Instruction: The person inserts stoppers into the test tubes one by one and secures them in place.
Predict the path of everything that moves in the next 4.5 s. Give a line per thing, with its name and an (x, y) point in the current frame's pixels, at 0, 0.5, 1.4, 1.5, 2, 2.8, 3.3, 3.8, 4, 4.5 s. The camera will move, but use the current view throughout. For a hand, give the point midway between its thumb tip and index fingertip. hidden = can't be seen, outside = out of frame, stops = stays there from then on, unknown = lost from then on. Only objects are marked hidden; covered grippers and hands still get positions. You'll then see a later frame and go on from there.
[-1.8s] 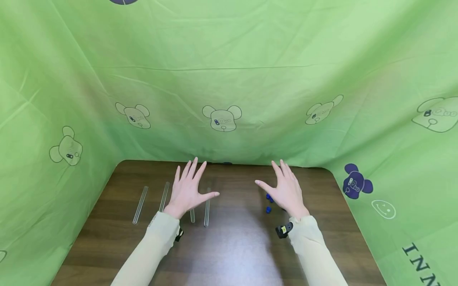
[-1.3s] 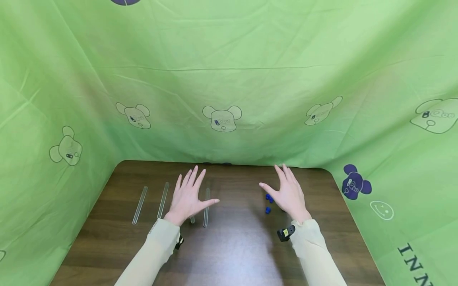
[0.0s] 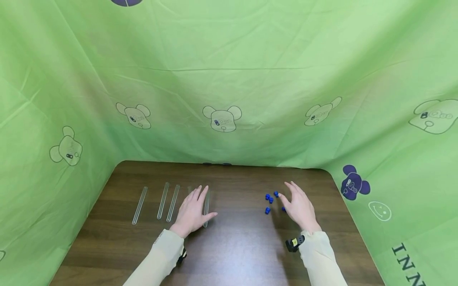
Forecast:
clear test tube: (207, 207) (207, 207) (207, 207) (207, 207) (207, 207) (208, 205) (208, 202) (210, 198) (211, 195) (214, 194)
blue stopper: (283, 210) (283, 210) (283, 210) (283, 210) (284, 209) (284, 209) (284, 208) (286, 202) (286, 201) (284, 199)
right hand: (295, 188) (297, 196) (294, 207) (294, 208) (295, 210) (295, 209) (296, 208) (297, 202) (297, 200) (294, 199)

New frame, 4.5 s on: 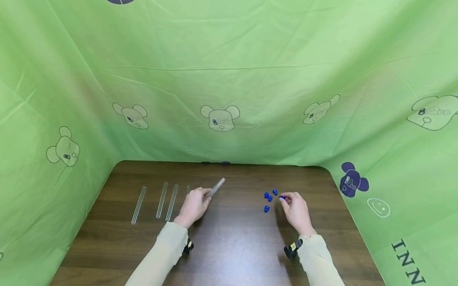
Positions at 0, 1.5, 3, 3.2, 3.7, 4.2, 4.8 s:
clear test tube: (213, 193) (218, 198) (224, 202) (224, 202) (226, 203) stops
blue stopper: (283, 197) (261, 193) (249, 188) (248, 188) (246, 188) (244, 189) (242, 190)
left hand: (224, 194) (231, 198) (235, 203) (236, 204) stops
right hand: (293, 197) (273, 192) (261, 186) (260, 186) (259, 186) (257, 187) (255, 188)

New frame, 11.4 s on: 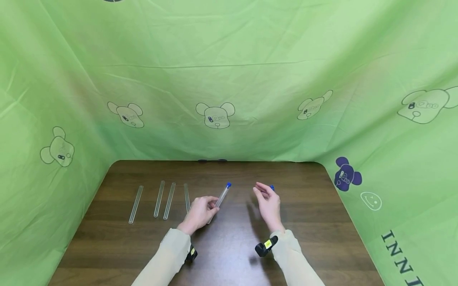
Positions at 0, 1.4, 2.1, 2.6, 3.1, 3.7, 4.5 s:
clear test tube: (219, 203) (211, 203) (209, 203) (208, 204) stops
blue stopper: (229, 185) (218, 184) (216, 185) (213, 184) (210, 186) stops
left hand: (231, 204) (224, 204) (223, 203) (221, 202) (220, 203) (220, 202) (213, 195)
right hand: (267, 185) (278, 189) (277, 197) (275, 200) stops

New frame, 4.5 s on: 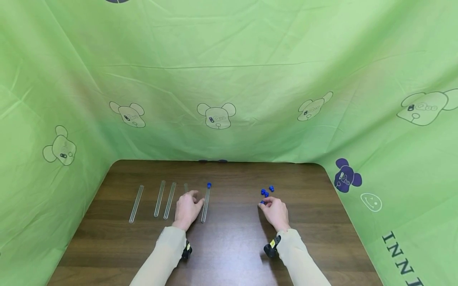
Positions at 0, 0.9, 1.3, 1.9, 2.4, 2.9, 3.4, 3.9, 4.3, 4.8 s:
clear test tube: (186, 188) (186, 188) (186, 199) (187, 199) (187, 198) (189, 197) (192, 194) (195, 193) (198, 192) (199, 192)
left hand: (214, 195) (202, 197) (200, 199) (199, 200) (200, 198) (201, 196) (204, 194) (206, 195) (210, 194) (211, 194)

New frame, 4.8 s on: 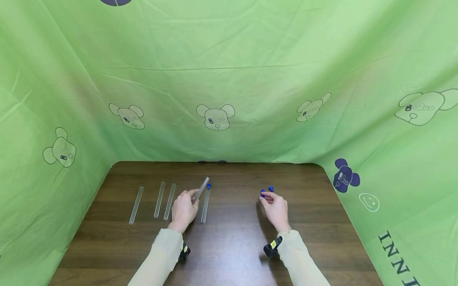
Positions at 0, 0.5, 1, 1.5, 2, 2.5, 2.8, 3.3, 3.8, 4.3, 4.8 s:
clear test tube: (199, 193) (200, 192) (202, 194) (208, 196) (210, 196) (212, 196) (214, 197) (217, 198) (220, 200) (222, 202) (223, 202)
blue stopper: (263, 195) (260, 193) (257, 190) (254, 188) (251, 188) (249, 187) (248, 186) (249, 185) (248, 185) (246, 185) (244, 187)
left hand: (211, 195) (212, 195) (215, 196) (218, 197) (221, 197) (224, 197) (225, 197) (228, 199) (230, 200) (232, 202) (234, 202)
right hand: (273, 195) (271, 192) (268, 189) (265, 187) (262, 185) (261, 184) (261, 184) (261, 183) (260, 182) (259, 183) (256, 184)

